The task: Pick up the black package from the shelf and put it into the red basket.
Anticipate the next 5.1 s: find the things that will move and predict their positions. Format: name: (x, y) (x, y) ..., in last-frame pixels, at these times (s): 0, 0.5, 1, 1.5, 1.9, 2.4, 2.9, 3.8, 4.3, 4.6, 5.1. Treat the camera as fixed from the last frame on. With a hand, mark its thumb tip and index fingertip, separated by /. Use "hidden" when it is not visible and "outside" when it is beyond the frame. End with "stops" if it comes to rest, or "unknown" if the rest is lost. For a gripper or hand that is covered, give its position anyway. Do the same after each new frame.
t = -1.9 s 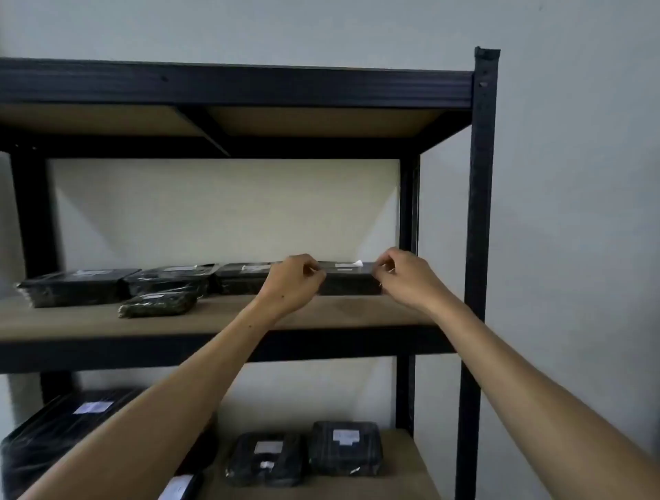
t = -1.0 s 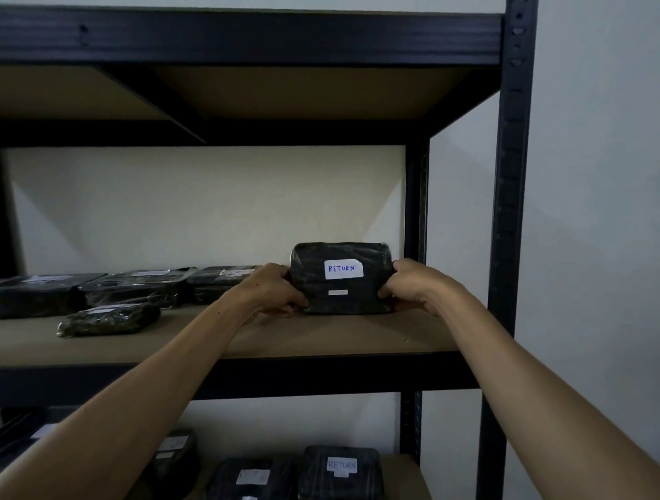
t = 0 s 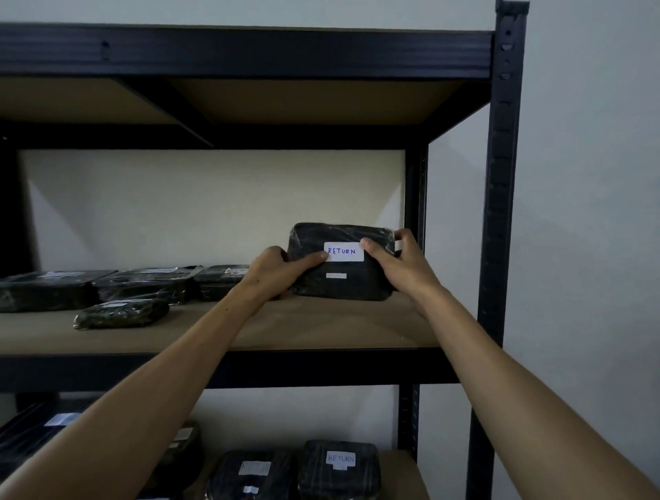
black package with blue RETURN label: (341, 262) (219, 283) outside outside outside outside outside outside outside outside outside
left hand: (329, 250)/(304, 272) (183, 246)/(185, 280) outside outside outside outside outside outside outside outside outside
right hand: (362, 238)/(383, 239) (247, 243)/(264, 247) outside outside outside outside outside outside outside outside outside

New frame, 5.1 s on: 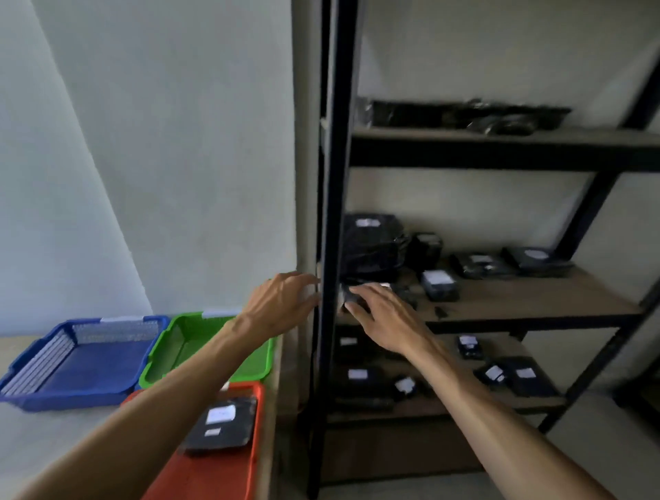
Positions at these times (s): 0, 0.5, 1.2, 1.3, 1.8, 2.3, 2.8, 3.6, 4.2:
black plastic-wrapped package with large RETURN label: (540, 116) (540, 116) (540, 116) (540, 116) (549, 106) (555, 103) (561, 103) (617, 61) outside
left hand: (321, 293)/(321, 280) (472, 116)/(473, 126) (538, 90)/(536, 91) (540, 95)/(530, 94) (531, 103)/(527, 109) (550, 106)/(508, 79) (544, 110)/(521, 85) (596, 54)/(566, 45) (608, 121)/(581, 87)
right hand: (349, 301)/(352, 287) (520, 130)/(514, 128) (580, 89)/(585, 105) (577, 92)/(576, 106) (559, 113)/(559, 114) (572, 121)/(565, 112) (573, 105)/(549, 108) (616, 61)/(596, 70) (659, 106)/outside

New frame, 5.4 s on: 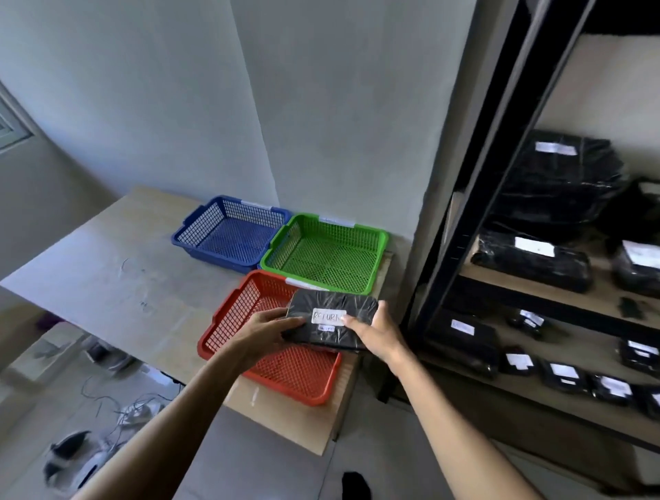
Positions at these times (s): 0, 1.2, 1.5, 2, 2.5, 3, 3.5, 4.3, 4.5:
black plastic-wrapped package with large RETURN label: (330, 320) (273, 352) (281, 355) (290, 359) (298, 357) stops
left hand: (303, 324)/(303, 318) (259, 345)/(265, 334) (267, 348)/(270, 334) (277, 350)/(279, 339) (301, 308)/(304, 307) (593, 196)/(596, 194) outside outside outside
right hand: (342, 319)/(365, 307) (330, 349)/(335, 331) (326, 346)/(334, 329) (322, 345)/(334, 329) (340, 316)/(349, 305) (650, 215)/(637, 201) outside outside outside

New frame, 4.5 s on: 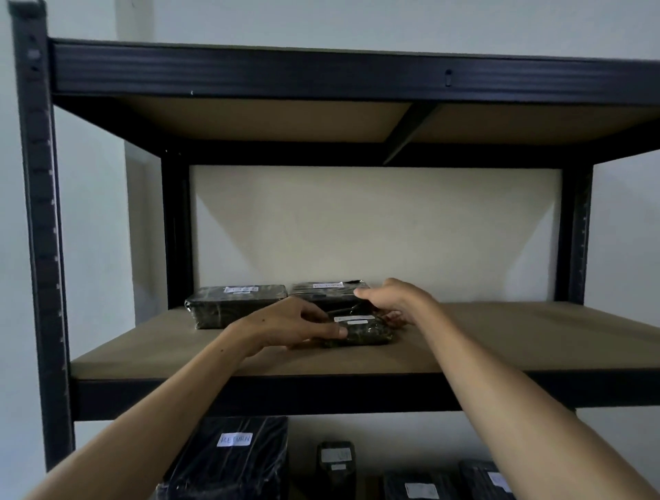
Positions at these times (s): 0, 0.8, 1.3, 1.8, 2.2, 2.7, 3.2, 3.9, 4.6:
black plastic-wrapped box package: (236, 305) (236, 305) (236, 305) (238, 298) (236, 297) (260, 275) (245, 379) outside outside
black package in crinkled wrap: (330, 296) (335, 288) (344, 300) stops
left hand: (349, 328)/(335, 320) (299, 295)/(297, 277) (257, 268)/(250, 282) (222, 298)/(205, 300) (214, 313)/(211, 301) (231, 261)/(226, 273) (144, 375)/(179, 372) outside outside
right hand: (354, 288)/(370, 298) (363, 312)/(371, 307) (366, 286)/(389, 293) (271, 282)/(295, 284) (261, 289)/(276, 287) (289, 264)/(294, 278) (294, 340)/(285, 346) outside outside

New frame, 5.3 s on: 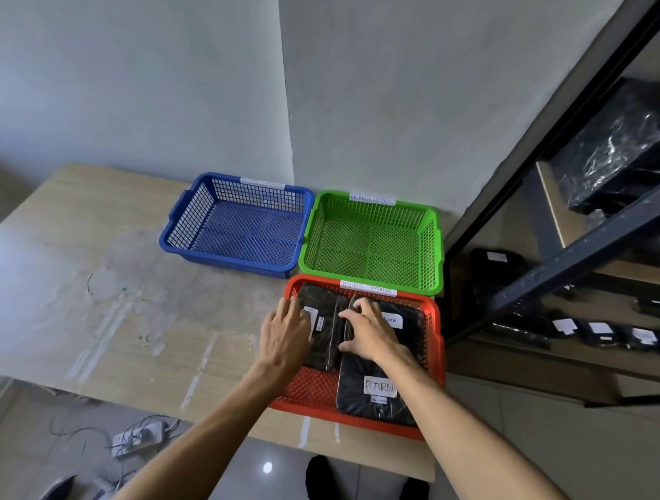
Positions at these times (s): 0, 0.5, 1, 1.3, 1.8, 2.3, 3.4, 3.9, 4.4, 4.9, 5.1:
small black wrapped package: outside outside outside outside outside outside outside hidden outside (329, 379) (312, 391)
left hand: (316, 335)/(305, 317) (304, 368)/(305, 309) (330, 335)/(335, 309) (463, 267)/(457, 254) outside unknown
right hand: (338, 347)/(341, 312) (335, 360)/(344, 308) (360, 325)/(366, 299) (479, 264)/(478, 258) unknown

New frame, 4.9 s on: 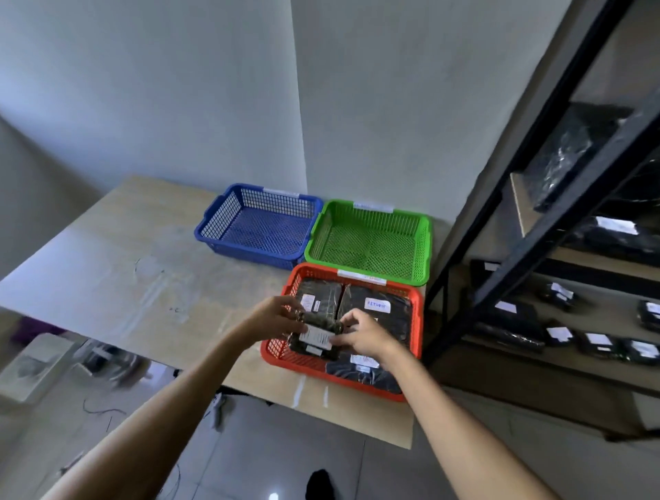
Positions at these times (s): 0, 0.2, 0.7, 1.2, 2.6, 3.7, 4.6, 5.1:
small black wrapped package: (317, 336) (304, 349) (308, 348) (299, 347) (299, 350) (300, 351) stops
left hand: (299, 334)/(298, 319) (288, 337)/(292, 329) (296, 320)/(311, 300) (301, 324)/(312, 296) (313, 325)/(313, 292) (290, 329)/(306, 304) (296, 321)/(303, 302) (285, 332)/(304, 301)
right hand: (329, 348)/(342, 331) (313, 350)/(326, 340) (317, 352)/(326, 339) (312, 346)/(310, 331) (307, 344)/(310, 333) (315, 344)/(298, 324) (306, 342)/(299, 335) (312, 350)/(295, 336)

